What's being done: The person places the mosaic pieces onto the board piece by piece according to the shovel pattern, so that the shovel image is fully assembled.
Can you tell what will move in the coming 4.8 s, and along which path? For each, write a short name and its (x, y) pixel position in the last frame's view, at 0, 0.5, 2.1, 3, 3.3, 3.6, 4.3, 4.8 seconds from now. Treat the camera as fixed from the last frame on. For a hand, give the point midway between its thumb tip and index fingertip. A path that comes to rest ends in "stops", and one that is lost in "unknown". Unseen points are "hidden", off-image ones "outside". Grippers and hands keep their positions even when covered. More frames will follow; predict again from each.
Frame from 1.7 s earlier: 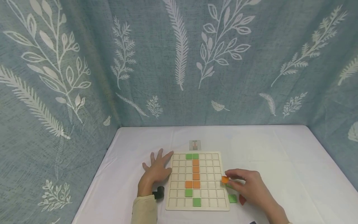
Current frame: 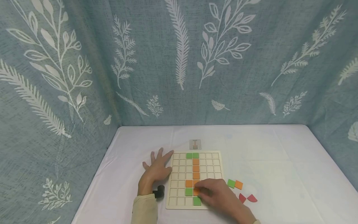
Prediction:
orange square tile: (239, 185) (239, 185) (239, 185) (238, 184) (239, 184) (240, 181) (224, 179) (214, 180)
right hand: (189, 188) (194, 186) (232, 181) (231, 181) (232, 180) (233, 178) (218, 176) (208, 177)

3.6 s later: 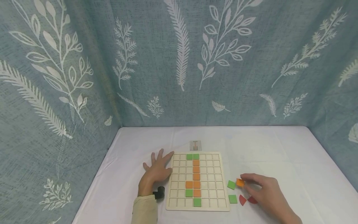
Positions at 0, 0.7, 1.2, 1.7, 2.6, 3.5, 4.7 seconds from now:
orange square tile: (240, 183) (225, 180) (215, 181) (207, 183) (204, 185) stops
right hand: (233, 179) (218, 178) (208, 178) (200, 180) (197, 181) (223, 181) (225, 181)

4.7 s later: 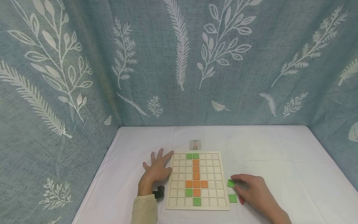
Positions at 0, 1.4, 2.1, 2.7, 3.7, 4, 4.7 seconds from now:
green square tile: (231, 184) (222, 176) (212, 156) (204, 154) stops
right hand: (225, 180) (215, 173) (206, 154) (197, 151) (197, 152) (205, 156) (223, 181)

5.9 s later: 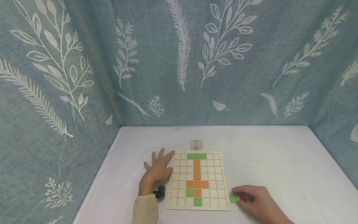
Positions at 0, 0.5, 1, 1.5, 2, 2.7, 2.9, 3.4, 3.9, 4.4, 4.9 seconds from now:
green square tile: (233, 198) (233, 195) (228, 189) (218, 190) (210, 191) (206, 192) stops
right hand: (225, 194) (225, 190) (221, 186) (210, 186) (203, 187) (200, 188) (199, 188) (198, 189) (204, 186) (224, 187) (239, 191)

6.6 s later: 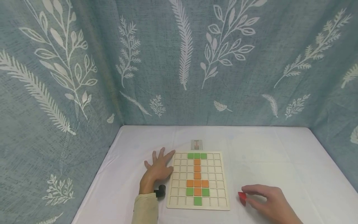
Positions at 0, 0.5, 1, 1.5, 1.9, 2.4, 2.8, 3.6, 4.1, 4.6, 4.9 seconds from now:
red quarter-circle tile: (242, 195) (212, 196) (193, 199) (190, 200) stops
right hand: (234, 193) (205, 192) (187, 195) (182, 198) (181, 198) (181, 198) (181, 198) (208, 188) (231, 195) (235, 202) (234, 200)

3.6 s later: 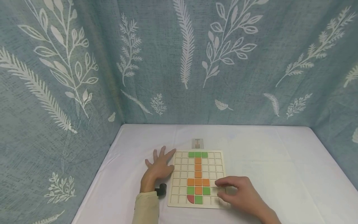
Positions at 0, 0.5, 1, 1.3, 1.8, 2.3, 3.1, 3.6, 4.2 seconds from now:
red quarter-circle tile: (243, 198) (243, 198) (243, 200) (242, 201) (241, 195) (236, 200) stops
right hand: (208, 187) (232, 193) (236, 200) (235, 198) (231, 191) (229, 202) (224, 195) stops

